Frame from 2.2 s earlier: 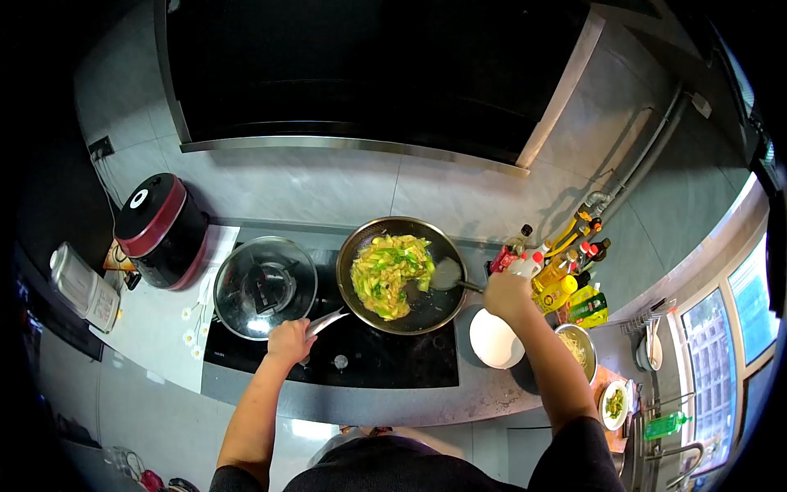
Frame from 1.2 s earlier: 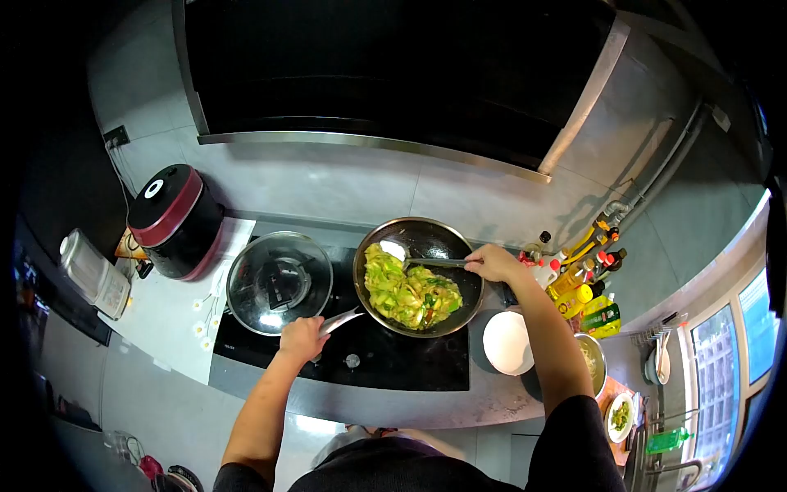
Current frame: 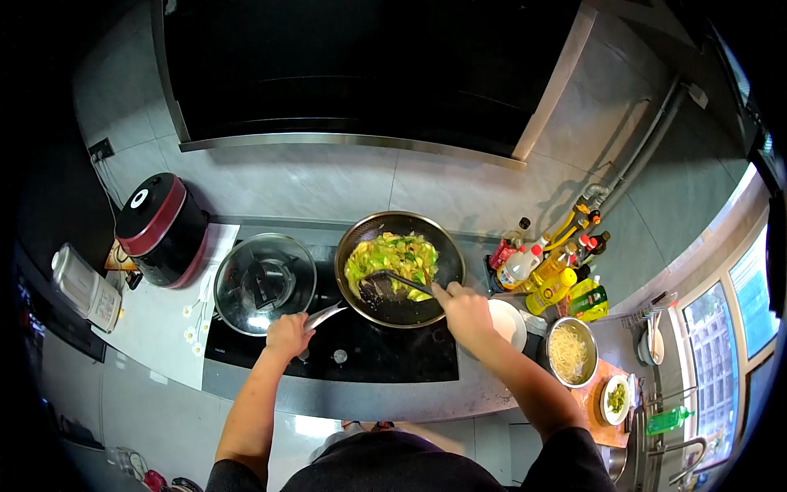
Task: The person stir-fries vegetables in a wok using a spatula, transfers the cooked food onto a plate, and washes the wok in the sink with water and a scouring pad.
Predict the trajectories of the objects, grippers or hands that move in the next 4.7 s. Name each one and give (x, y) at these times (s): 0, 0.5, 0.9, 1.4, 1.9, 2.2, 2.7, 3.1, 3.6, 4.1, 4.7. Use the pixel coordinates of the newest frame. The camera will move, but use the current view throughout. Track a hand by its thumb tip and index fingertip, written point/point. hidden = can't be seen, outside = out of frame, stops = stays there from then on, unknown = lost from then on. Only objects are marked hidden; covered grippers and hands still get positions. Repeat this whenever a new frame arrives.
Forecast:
metal spatula with dark handle: (406, 282) (442, 263) (432, 274) (453, 261) (407, 261) (443, 288) (438, 311) (458, 291) (439, 278) (444, 267) (401, 252)
sliced green and yellow vegetables: (392, 263) (385, 263) (382, 269) (392, 286) (388, 292) (404, 285) (390, 267) (390, 267) (387, 269) (386, 285) (385, 287)
right hand: (454, 306)/(440, 288) (477, 285)/(475, 275) (455, 290)/(459, 292) (483, 269)/(491, 268) (445, 265)/(436, 253) (504, 295)/(487, 288) (478, 326)/(464, 309) (496, 297)/(481, 287) (465, 286)/(470, 287) (485, 286)/(491, 279) (445, 257)/(439, 248)

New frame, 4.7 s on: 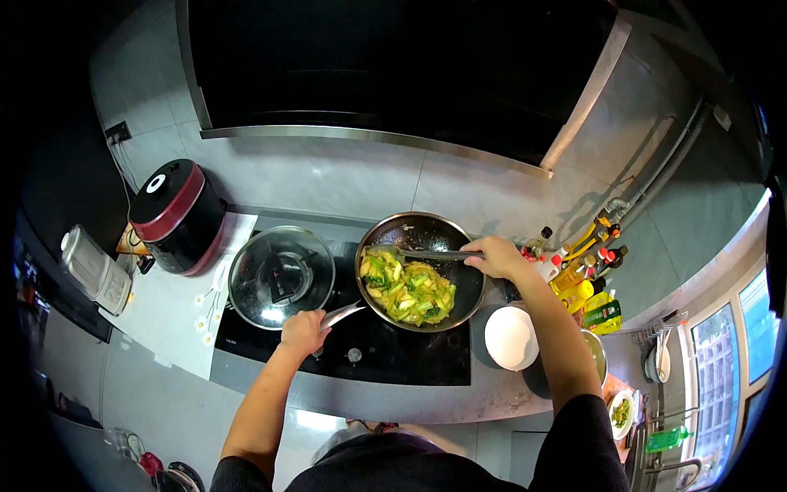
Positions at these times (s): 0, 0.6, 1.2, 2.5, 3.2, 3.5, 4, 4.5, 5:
metal spatula with dark handle: (425, 255) (464, 297) (461, 281) (478, 272) (435, 274) (472, 300) (437, 298) (455, 275) (458, 280)
sliced green and yellow vegetables: (407, 289) (427, 285) (415, 267) (408, 285) (421, 295) (429, 288) (420, 271) (410, 265) (404, 269)
right hand: (470, 263)/(464, 253) (510, 315)/(500, 302) (504, 305)/(493, 290) (510, 282)/(517, 280) (487, 281)/(472, 268) (527, 310)/(512, 298) (482, 323)/(469, 306) (502, 297)/(493, 285) (478, 299)/(483, 298)

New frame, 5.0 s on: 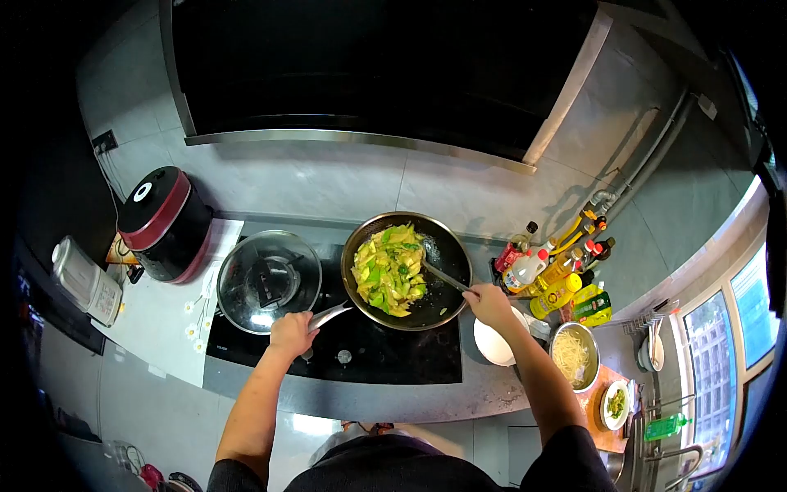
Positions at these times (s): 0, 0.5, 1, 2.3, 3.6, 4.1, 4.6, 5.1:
metal spatula with dark handle: (443, 277) (455, 263) (417, 259) (452, 286) (423, 255) (432, 282) (437, 271) (443, 274)
sliced green and yellow vegetables: (389, 268) (396, 285) (396, 291) (399, 269) (395, 285) (410, 292) (401, 273) (407, 281)
right hand: (464, 295)/(469, 295) (488, 271)/(494, 271) (457, 261)/(445, 249) (495, 297)/(482, 288) (459, 263)/(459, 257) (494, 282)/(473, 275) (475, 304)/(464, 283) (481, 318)/(472, 295)

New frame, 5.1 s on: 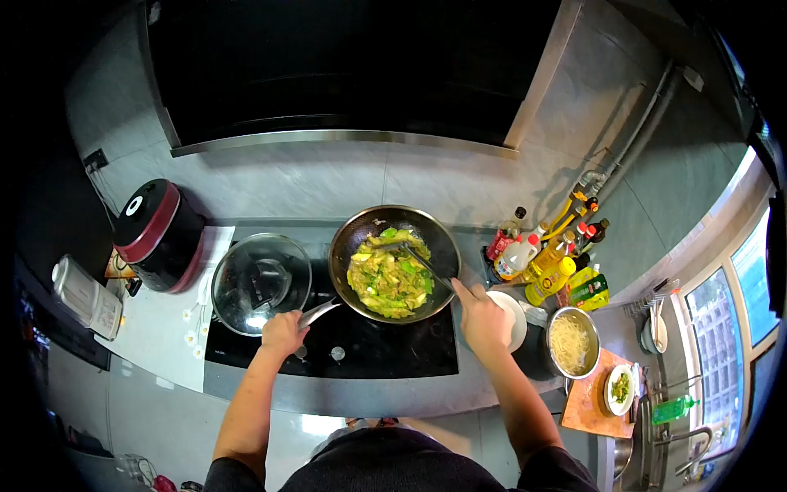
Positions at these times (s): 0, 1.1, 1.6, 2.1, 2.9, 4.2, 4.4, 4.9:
metal spatula with dark handle: (425, 264) (436, 292) (436, 293) (430, 294) (440, 287) (426, 262) (446, 246) (398, 253)
sliced green and yellow vegetables: (390, 273) (393, 274) (393, 273) (390, 275) (382, 265) (374, 278) (382, 279) (379, 286)
right hand: (468, 307)/(457, 284) (456, 334)/(459, 322) (458, 332)/(462, 319) (460, 326)/(461, 309) (474, 301)/(478, 294) (467, 279)/(473, 272) (476, 252)/(483, 248) (434, 255)/(424, 242)

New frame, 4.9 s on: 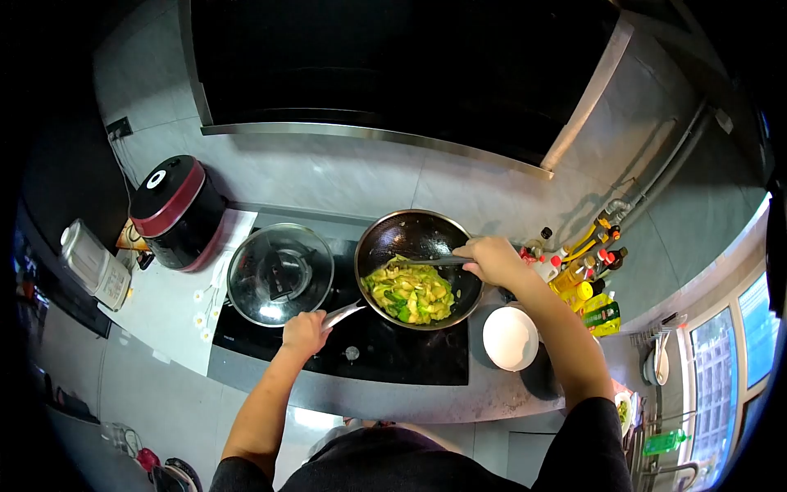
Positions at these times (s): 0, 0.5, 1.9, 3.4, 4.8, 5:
metal spatula with dark handle: (430, 262) (458, 290) (450, 274) (463, 287) (460, 275) (479, 265)
sliced green and yellow vegetables: (408, 293) (424, 285) (400, 266) (420, 273) (401, 270) (405, 285)
right hand: (467, 268)/(457, 254) (504, 303)/(493, 292) (474, 296)/(477, 294) (508, 307)/(498, 296) (487, 300)/(489, 294) (513, 289)/(519, 283)

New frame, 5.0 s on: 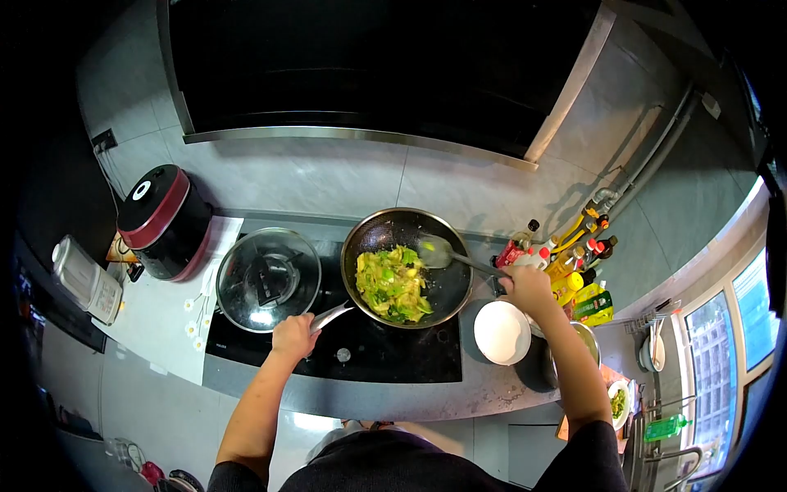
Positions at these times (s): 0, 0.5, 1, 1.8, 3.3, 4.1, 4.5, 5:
metal spatula with dark handle: (465, 260) (408, 252) (456, 291) (455, 290) (411, 251) (479, 307) (461, 287) (467, 285)
sliced green and yellow vegetables: (391, 283) (390, 286) (408, 289) (400, 269) (390, 285) (401, 273) (400, 269) (396, 265)
right hand: (501, 282)/(506, 277) (452, 259)/(447, 248) (507, 300)/(493, 292) (505, 295)/(493, 292) (454, 259)/(449, 249) (506, 323)/(489, 307) (510, 298)/(492, 288) (496, 291)/(498, 289)

